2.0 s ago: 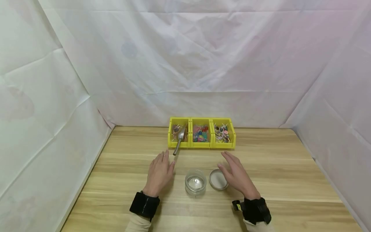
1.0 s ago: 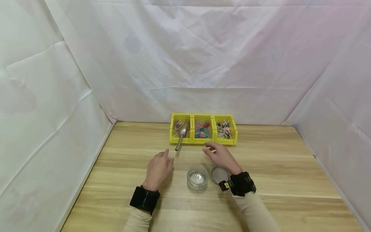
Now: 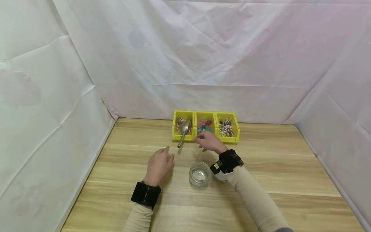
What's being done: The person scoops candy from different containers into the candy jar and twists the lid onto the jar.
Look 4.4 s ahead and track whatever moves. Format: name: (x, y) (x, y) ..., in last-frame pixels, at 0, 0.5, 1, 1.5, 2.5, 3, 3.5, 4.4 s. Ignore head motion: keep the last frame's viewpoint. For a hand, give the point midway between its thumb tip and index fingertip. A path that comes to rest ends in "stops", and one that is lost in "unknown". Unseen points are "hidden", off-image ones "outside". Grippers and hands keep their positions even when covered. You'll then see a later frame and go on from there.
right hand: (194, 140) (189, 141) (186, 140) (183, 139) (182, 141) (183, 140) (184, 137) (183, 133)

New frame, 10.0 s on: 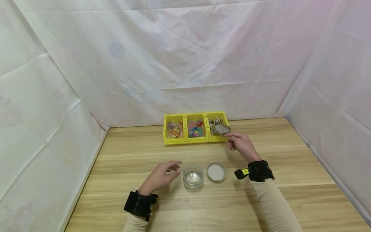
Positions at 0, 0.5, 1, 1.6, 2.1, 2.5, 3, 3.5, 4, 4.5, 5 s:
left hand: (180, 169) (184, 175) (190, 176) stops
right hand: (227, 137) (226, 137) (227, 137) (225, 138) (226, 137) (225, 137) (223, 135) (222, 134) (220, 135) stops

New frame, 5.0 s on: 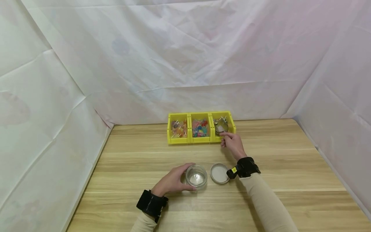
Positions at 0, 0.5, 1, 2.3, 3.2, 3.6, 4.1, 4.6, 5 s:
metal scoop: (222, 129) (222, 129) (224, 129) (227, 134) (227, 134) (224, 135) (222, 135) (220, 137) (218, 138)
right hand: (223, 136) (224, 136) (227, 139) (231, 146) (231, 147) (230, 148) (229, 149) (229, 151) (229, 152)

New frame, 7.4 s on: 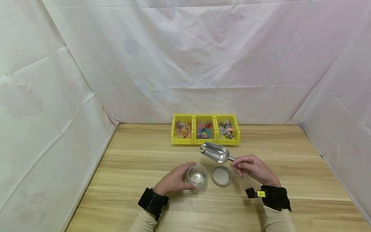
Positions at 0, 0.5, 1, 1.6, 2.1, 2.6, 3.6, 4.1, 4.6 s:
metal scoop: (217, 153) (215, 158) (215, 159) (215, 160) stops
clear round candy jar: (197, 176) (197, 175) (196, 173) (196, 170) (196, 168) stops
right hand: (236, 167) (235, 170) (235, 172) (235, 172) (234, 172) (234, 172) (231, 174) stops

